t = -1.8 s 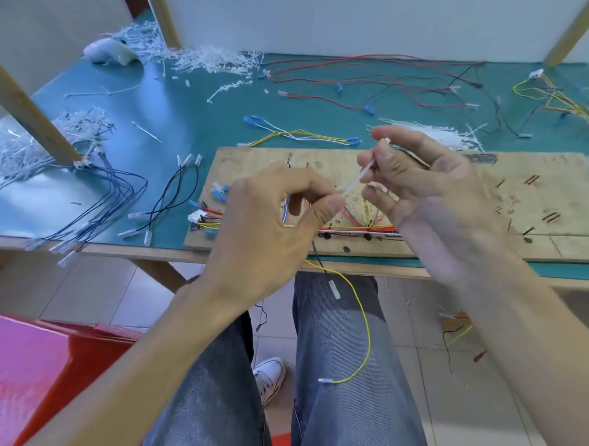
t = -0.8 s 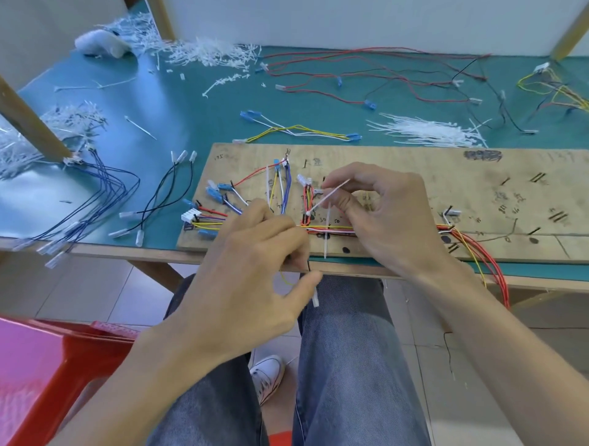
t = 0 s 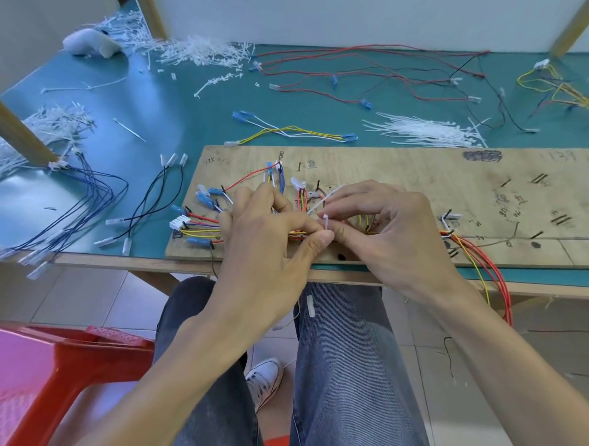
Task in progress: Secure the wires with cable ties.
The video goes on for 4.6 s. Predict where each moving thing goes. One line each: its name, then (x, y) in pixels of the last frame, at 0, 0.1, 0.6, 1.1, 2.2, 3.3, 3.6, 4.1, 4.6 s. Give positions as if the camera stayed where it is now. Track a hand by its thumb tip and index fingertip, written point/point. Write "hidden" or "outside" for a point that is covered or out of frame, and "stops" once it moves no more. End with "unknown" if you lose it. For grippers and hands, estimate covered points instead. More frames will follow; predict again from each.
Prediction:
white cable tie: (326, 223) (327, 222) (326, 222) (323, 219) (313, 216) (328, 214) hidden hidden hidden
left hand: (334, 228)/(329, 230) (332, 226)/(326, 227) (337, 224)/(332, 227) (332, 218)/(327, 226) (319, 192)/(322, 198) (333, 179)/(343, 184) (372, 179)/(356, 202) (368, 193)/(348, 199) (359, 186)/(346, 196)
right hand: (320, 224)/(321, 217) (322, 225)/(322, 215) (325, 225)/(324, 215) (322, 222)/(322, 215) (319, 227)/(319, 235) (315, 239)/(318, 230) (419, 147)/(418, 152) (432, 141)/(429, 138) (434, 128)/(427, 129)

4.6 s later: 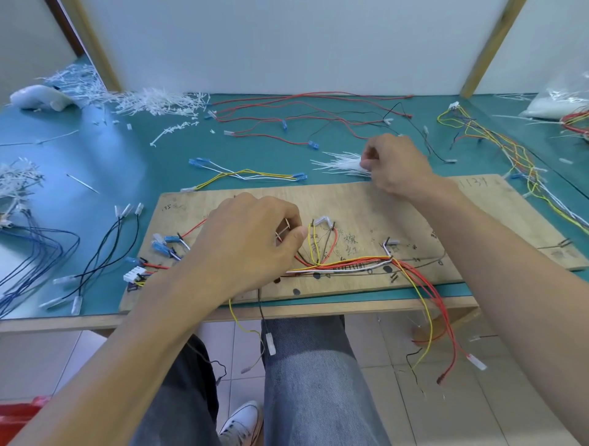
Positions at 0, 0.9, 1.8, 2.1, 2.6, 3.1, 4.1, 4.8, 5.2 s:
white cable tie: hidden (289, 218) (327, 237) (322, 225) (316, 240) (314, 229) (311, 242) (317, 245) (316, 247)
left hand: (305, 224)/(296, 233) (303, 220)/(299, 226) (295, 259)/(293, 248) (297, 282)/(293, 295) (298, 290)/(300, 299) (295, 293)/(297, 295) (300, 290)/(300, 291) (306, 261)/(305, 266) (317, 256)/(289, 248)
right hand: (371, 164)/(365, 165) (313, 204)/(312, 192) (344, 194)/(341, 194) (333, 195)/(329, 195) (320, 209)/(321, 210) (309, 240)/(309, 211) (311, 243)/(312, 245) (313, 250)/(313, 252) (317, 253)/(313, 251)

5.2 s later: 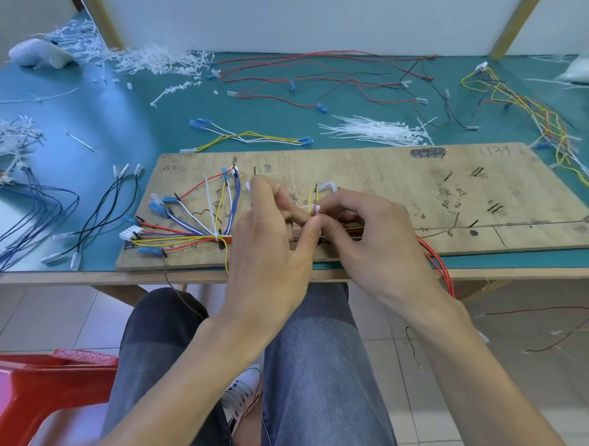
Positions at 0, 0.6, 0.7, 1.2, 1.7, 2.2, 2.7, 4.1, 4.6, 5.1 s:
white cable tie: (318, 211) (316, 213) (316, 214) (315, 222) (316, 223) (312, 215) (318, 208) hidden hidden hidden
left hand: (318, 220)/(287, 210) (314, 218)/(280, 218) (316, 217)/(280, 218) (310, 216)/(283, 215) (313, 209)/(314, 214) (303, 195)/(310, 203) (307, 178)/(321, 186) (351, 237)/(349, 226) (358, 226)/(369, 236) (341, 237)/(364, 233)
right hand: (319, 218)/(314, 215) (318, 220)/(314, 218) (317, 219)/(315, 217) (320, 227)/(313, 220) (316, 238)/(316, 225) (313, 216)/(311, 224) (317, 229)/(322, 235) (403, 235)/(396, 222) (406, 235)/(400, 230) (388, 132)/(395, 130)

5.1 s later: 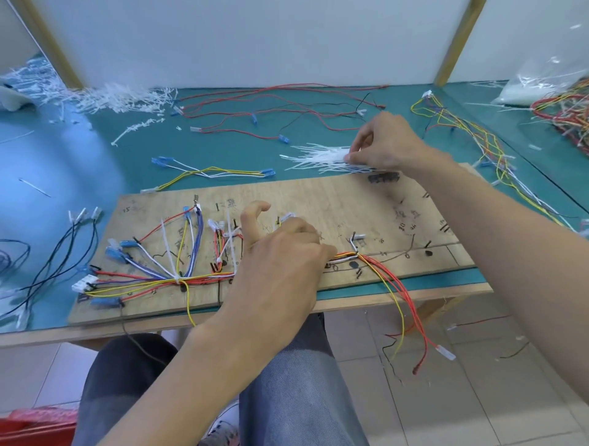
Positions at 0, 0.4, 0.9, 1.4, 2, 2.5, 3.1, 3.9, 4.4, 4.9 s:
white cable tie: hidden hidden (363, 141) (345, 192) (356, 215) (354, 223) (342, 245) (346, 241) (351, 242) (351, 241)
left hand: (306, 267)/(327, 262) (304, 270)/(329, 266) (329, 262)/(334, 255) (335, 194)/(329, 210) (346, 253)/(331, 245) (317, 254)/(320, 249) (307, 262)/(317, 254) (354, 262)/(337, 274) (359, 243)/(352, 251) (363, 244)/(354, 255)
right hand: (346, 160)/(352, 158) (349, 165)/(350, 165) (380, 132)/(375, 137) (358, 178)/(346, 162) (366, 182)/(366, 186) (358, 192)/(359, 193) (339, 225)/(340, 227) (348, 240)/(347, 242) (351, 243)/(347, 241) (352, 242)/(346, 237)

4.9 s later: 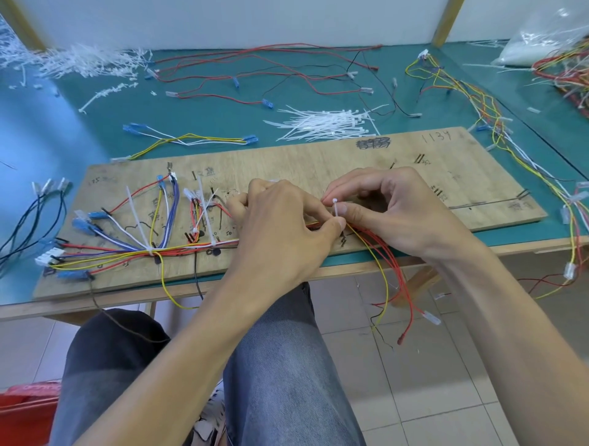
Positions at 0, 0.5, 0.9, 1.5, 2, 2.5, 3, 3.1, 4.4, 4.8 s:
white cable tie: (336, 208) (336, 208) (335, 205) (334, 203) (333, 211) (335, 188) (335, 200) (335, 200) (336, 184) (336, 184)
thin dark wire: (121, 326) (121, 326) (121, 326) (121, 326) (121, 326) (121, 326) (121, 326) (121, 326) (121, 326) (158, 321)
left hand: (347, 210)/(338, 223) (347, 204)/(337, 223) (347, 201)/(337, 221) (341, 198)/(329, 200) (335, 185)/(331, 196) (323, 163)/(330, 168) (336, 176)/(333, 187) (336, 171)/(335, 183) (79, 324)/(139, 303) (122, 313)/(128, 316)
right hand: (337, 209)/(331, 205) (337, 211)/(332, 208) (336, 209)/(333, 208) (335, 215)/(334, 212) (336, 214)/(332, 211) (335, 222)/(330, 218) (334, 222)/(335, 223) (335, 221)/(334, 221) (184, 313)/(203, 304) (185, 351)/(199, 319)

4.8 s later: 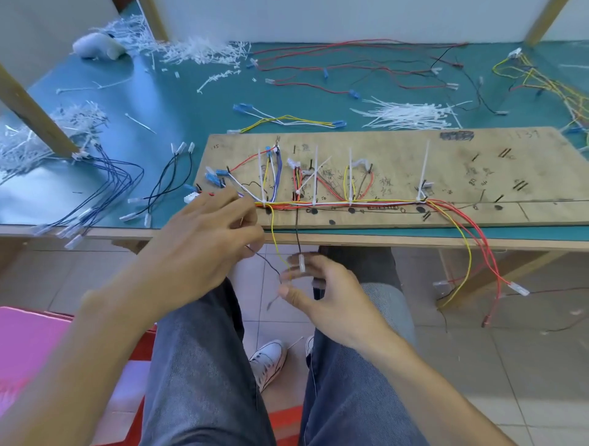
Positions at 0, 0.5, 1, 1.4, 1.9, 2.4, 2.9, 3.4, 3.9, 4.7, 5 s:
yellow wire with connector: (277, 251) (284, 269) (333, 232) (339, 204) (377, 203) (370, 196) (380, 195) (382, 191) (380, 193) (377, 205) (375, 208)
thin dark wire: (264, 259) (260, 268) (327, 244) (330, 226) (362, 221) (365, 218) (376, 215) (383, 209) (376, 209) (370, 216) (368, 218)
left hand: (239, 248)/(247, 249) (251, 241)/(250, 251) (312, 235)/(317, 248) (276, 190)/(289, 200) (357, 194)/(346, 179) (344, 187)/(338, 204) (357, 199)/(346, 216) (352, 198)/(343, 218) (342, 200)/(325, 221) (335, 208)/(321, 224) (335, 208)/(320, 224)
right hand: (280, 287)/(289, 267) (263, 289)/(263, 293) (347, 242)/(338, 264) (374, 227)/(374, 248) (398, 213)/(395, 228) (400, 213)/(403, 229) (422, 196)/(418, 204) (440, 202)/(426, 197) (435, 202)/(430, 194) (435, 215)/(433, 207) (438, 215)/(436, 207)

